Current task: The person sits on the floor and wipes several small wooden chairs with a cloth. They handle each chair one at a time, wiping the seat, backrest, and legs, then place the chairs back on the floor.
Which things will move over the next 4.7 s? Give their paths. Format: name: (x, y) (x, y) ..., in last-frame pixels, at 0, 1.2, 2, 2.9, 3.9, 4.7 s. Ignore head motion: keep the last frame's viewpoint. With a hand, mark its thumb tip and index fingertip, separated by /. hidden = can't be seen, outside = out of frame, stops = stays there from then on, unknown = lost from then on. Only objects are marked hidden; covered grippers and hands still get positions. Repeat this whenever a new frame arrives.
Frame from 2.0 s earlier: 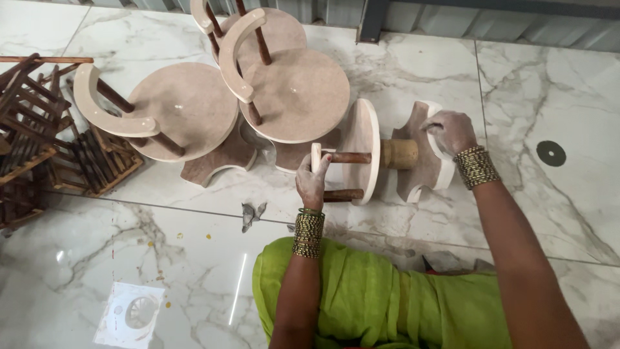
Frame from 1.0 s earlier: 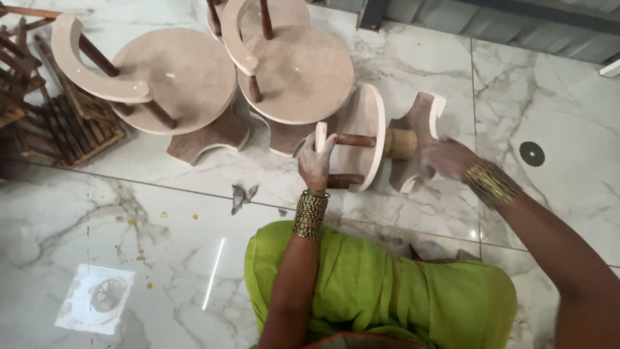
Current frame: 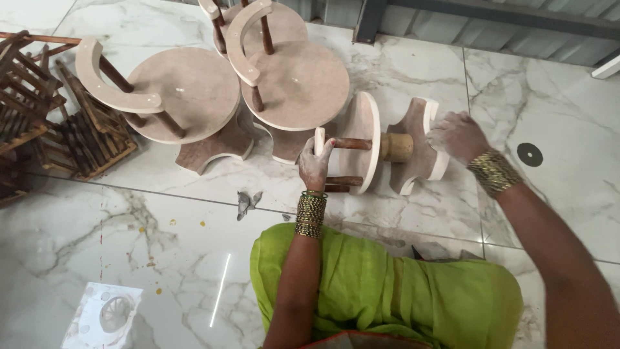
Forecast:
small round wooden chair: (368, 143) (365, 144) (364, 147) (359, 164) (365, 152) (364, 151)
small grey cloth: (433, 136) (456, 156) (420, 96) (454, 137) (453, 166) (438, 158)
left hand: (332, 140)/(323, 139) (329, 143)/(319, 141) (329, 147)/(321, 144) (315, 151)/(312, 153) (327, 152)/(322, 146) (326, 147)/(316, 141)
right hand: (445, 140)/(438, 137) (456, 154)/(455, 151) (414, 88)/(419, 83) (454, 126)/(449, 121) (452, 164)/(450, 157) (435, 162)/(434, 158)

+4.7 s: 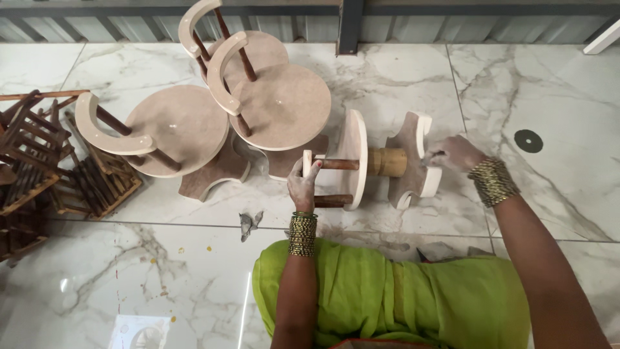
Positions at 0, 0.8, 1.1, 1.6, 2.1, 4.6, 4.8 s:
small round wooden chair: (356, 160) (424, 145) (441, 155) (446, 156) (446, 156) hidden (506, 106)
small grey cloth: (432, 157) (491, 199) (496, 198) (499, 198) (408, 192) (342, 180) (334, 170)
left hand: (319, 161)/(310, 156) (434, 149)/(420, 129) (480, 179)/(479, 156) (433, 187)/(433, 150) (405, 196)/(403, 183) (341, 186)/(346, 182) (336, 177)/(340, 172)
right hand: (430, 161)/(429, 157) (492, 190)/(494, 185) (497, 190)/(498, 181) (499, 188)/(502, 183) (410, 195)/(417, 188) unknown

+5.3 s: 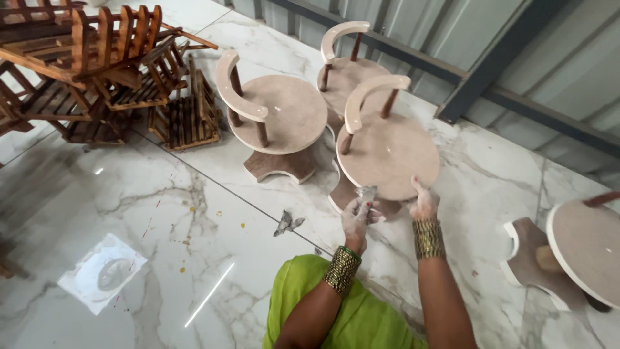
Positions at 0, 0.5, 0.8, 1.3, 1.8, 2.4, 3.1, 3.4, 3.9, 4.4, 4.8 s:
small round wooden chair: (388, 155) (445, 236) (448, 236) (447, 237) (447, 234) (446, 236) (447, 235) (449, 236) (448, 236) (452, 239) (453, 242)
small grey cloth: (366, 196) (402, 223) (423, 257) (477, 232) (479, 180) (486, 182) (481, 178) (481, 189) (430, 167) (526, 174) (540, 268)
left hand: (369, 202)/(373, 199) (400, 227)/(400, 223) (422, 259)/(427, 250) (409, 227)/(393, 204) (414, 234)/(395, 208) (415, 233)/(394, 208) (414, 234)/(392, 209) (416, 233)/(392, 208) (418, 233)/(392, 208) (418, 231)/(397, 210) (414, 236)/(388, 207)
right hand: (413, 170)/(415, 166) (449, 282)/(445, 281) (441, 278)/(447, 260) (473, 223)/(475, 219) (473, 168)/(481, 167) (489, 169)/(491, 168) (479, 157)/(480, 161) (472, 178)/(475, 174) (435, 167)/(423, 165) (523, 171)/(514, 158) (550, 253)/(543, 256)

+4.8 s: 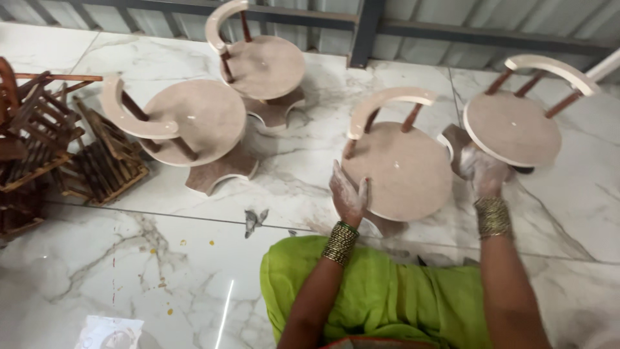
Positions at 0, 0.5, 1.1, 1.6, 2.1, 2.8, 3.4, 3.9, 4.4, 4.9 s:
small round wooden chair: (396, 170) (394, 172) (390, 168) (391, 168) (387, 161) (412, 163) (379, 173) (376, 172) stops
small grey cloth: (469, 160) (443, 202) (435, 147) (428, 209) (438, 180) (451, 137) (413, 135) (380, 134) (472, 159) (437, 181)
left hand: (366, 180)/(334, 164) (363, 188)/(328, 180) (354, 177)/(329, 157) (358, 172)/(324, 160) (351, 158)/(324, 140) (373, 142)/(370, 138) (338, 158)/(333, 167) (332, 168)/(329, 169) (328, 164)/(326, 169) (323, 166)/(321, 171)
right hand: (471, 144)/(468, 149) (446, 193)/(450, 183) (426, 138)/(425, 129) (430, 200)/(439, 192) (434, 147)/(428, 146) (449, 133)/(451, 128) (382, 181)/(385, 161) (383, 130)/(374, 116) (467, 156)/(462, 146) (444, 177)/(437, 170)

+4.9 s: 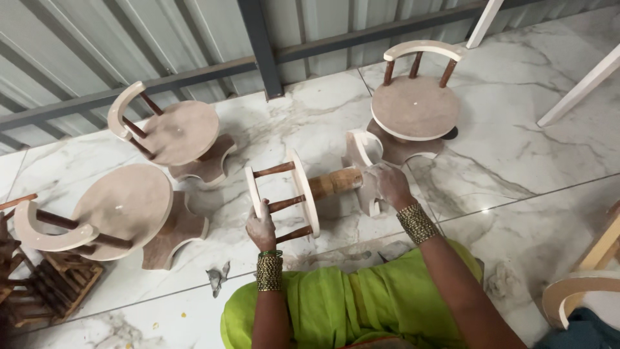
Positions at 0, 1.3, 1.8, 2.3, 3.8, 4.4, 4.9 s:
small round wooden chair: (304, 192) (308, 189) (306, 188) (304, 188) (362, 211) (338, 201) (354, 186)
small grey cloth: (369, 176) (394, 163) (400, 177) hidden (416, 201) (411, 198) (420, 203)
left hand: (265, 201)/(267, 205) (269, 192)/(268, 196) (266, 189)/(265, 193) (269, 194)/(270, 194) (314, 212)/(325, 218) (271, 192)/(288, 187) (289, 165)/(304, 159)
right hand: (373, 172)/(365, 167) (393, 162)/(387, 161) (399, 179)/(395, 175) (409, 198)/(403, 191) (432, 184)/(419, 180) (411, 190)/(411, 181) (414, 189)/(410, 183)

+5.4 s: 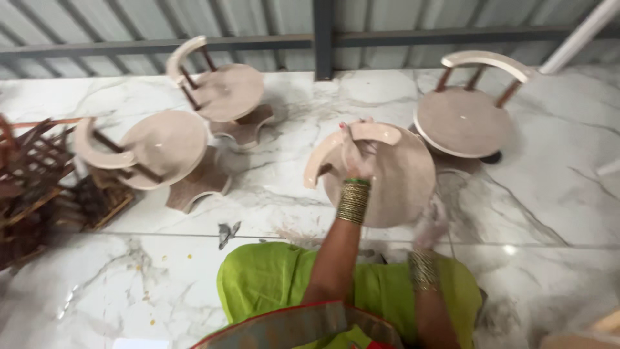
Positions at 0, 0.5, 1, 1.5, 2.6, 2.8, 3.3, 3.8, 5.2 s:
small round wooden chair: (380, 174) (382, 166) (389, 167) (381, 135) (372, 105) (376, 91) (382, 72) stops
small round wooden chair: (226, 93) (226, 93) (226, 93) (226, 93) (226, 93) (226, 93) (226, 93) (225, 93) (333, 160)
small grey cloth: (437, 208) (432, 194) (446, 170) (415, 193) (431, 206) (431, 207) (427, 207) (433, 206) (410, 186)
left hand: (343, 127)/(357, 118) (337, 148)/(316, 128) (366, 182)/(342, 172) (353, 114)/(325, 108) (381, 130)/(381, 134) (385, 113)/(385, 119) (348, 90)/(342, 104) (240, 94)/(256, 104) (338, 185)/(343, 183)
right hand: (429, 195)/(432, 190) (425, 182)/(428, 175) (437, 163)/(442, 159) (413, 176)/(417, 174) (430, 192)/(427, 190) (434, 194)/(430, 191) (428, 193)/(424, 190) (435, 189)/(434, 184) (404, 180)/(413, 161)

